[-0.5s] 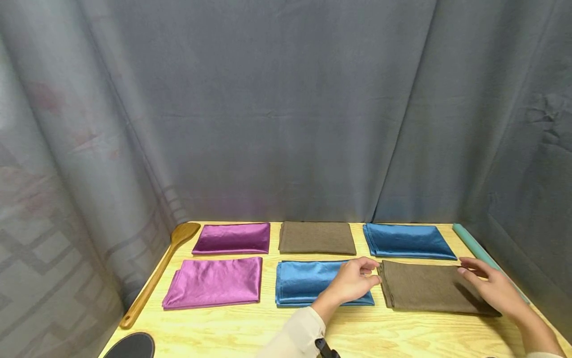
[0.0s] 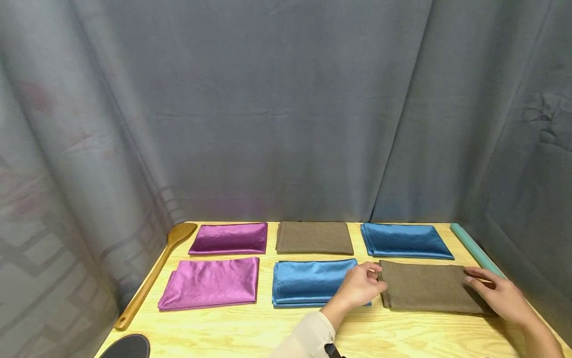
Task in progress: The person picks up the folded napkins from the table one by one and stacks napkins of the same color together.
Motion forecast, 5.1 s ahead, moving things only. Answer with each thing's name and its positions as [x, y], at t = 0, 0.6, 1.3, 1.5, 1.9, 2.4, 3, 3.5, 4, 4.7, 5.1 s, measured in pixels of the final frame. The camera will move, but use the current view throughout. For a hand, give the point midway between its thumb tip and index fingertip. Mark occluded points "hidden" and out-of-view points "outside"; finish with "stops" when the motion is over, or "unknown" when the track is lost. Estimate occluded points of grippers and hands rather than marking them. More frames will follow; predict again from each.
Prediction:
folded brown napkin: [433, 287] [434, 286] [435, 289] [436, 288] [426, 275] [396, 255] [344, 234] [323, 228] [316, 228] [315, 234] [316, 234]
left hand: [391, 282] [396, 284] [408, 287] [407, 285] [397, 272] [363, 253] [313, 232] [292, 225] [285, 225] [284, 230] [284, 232]
right hand: [474, 274] [474, 278] [472, 279] [472, 280] [468, 269] [440, 247] [386, 225] [361, 219] [353, 220] [351, 227] [350, 230]

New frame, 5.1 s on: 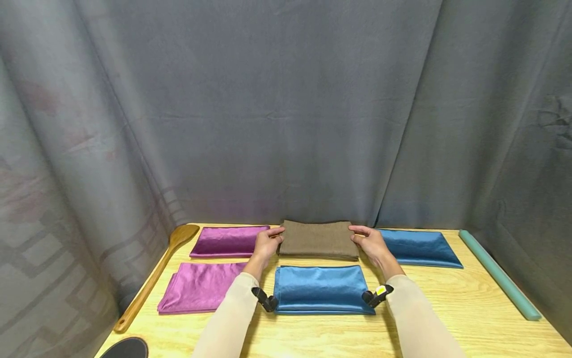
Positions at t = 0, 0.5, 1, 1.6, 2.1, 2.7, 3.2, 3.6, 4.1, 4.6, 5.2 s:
left hand: [286, 235] [285, 237] [284, 239] [281, 261] [282, 280] [285, 283] [293, 287] [296, 287] [299, 289] [296, 287] [292, 276]
right hand: [354, 235] [354, 235] [359, 235] [375, 252] [376, 276] [373, 282] [369, 285] [367, 285] [364, 284] [365, 285] [370, 277]

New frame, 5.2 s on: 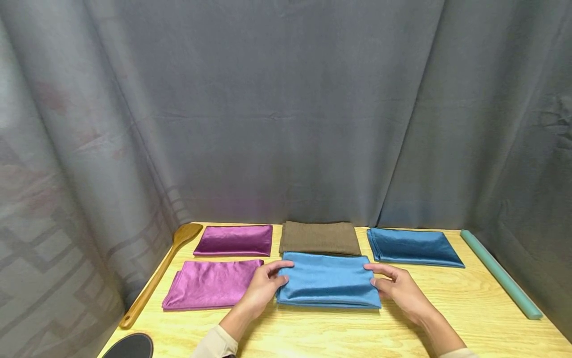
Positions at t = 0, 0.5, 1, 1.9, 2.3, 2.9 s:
folded blue satin napkin: [328, 279] [349, 276] [350, 280] [353, 284] [355, 281] [374, 267]
left hand: [295, 274] [305, 259] [313, 277] [329, 281] [326, 277] [340, 261]
right hand: [372, 275] [388, 263] [393, 271] [391, 276] [398, 275] [422, 263]

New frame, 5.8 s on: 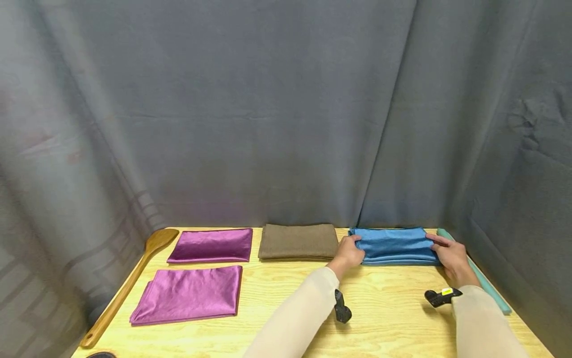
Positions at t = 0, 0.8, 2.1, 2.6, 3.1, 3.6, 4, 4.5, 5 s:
left hand: [367, 247] [345, 236] [170, 277] [146, 292] [149, 294] [161, 297] [166, 298] [166, 297] [160, 294]
right hand: [435, 240] [433, 232] [302, 261] [259, 274] [243, 288] [238, 295] [236, 295] [236, 297] [237, 291]

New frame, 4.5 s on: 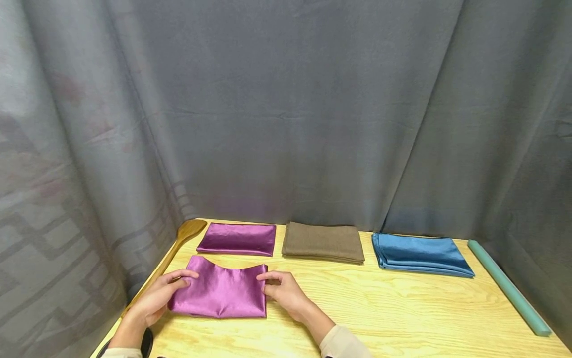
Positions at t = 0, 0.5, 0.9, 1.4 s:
folded purple satin napkin: [221, 290] [222, 284] [221, 280] [226, 262]
left hand: [196, 282] [191, 279] [188, 276] [192, 255]
right hand: [260, 289] [262, 283] [263, 279] [268, 261]

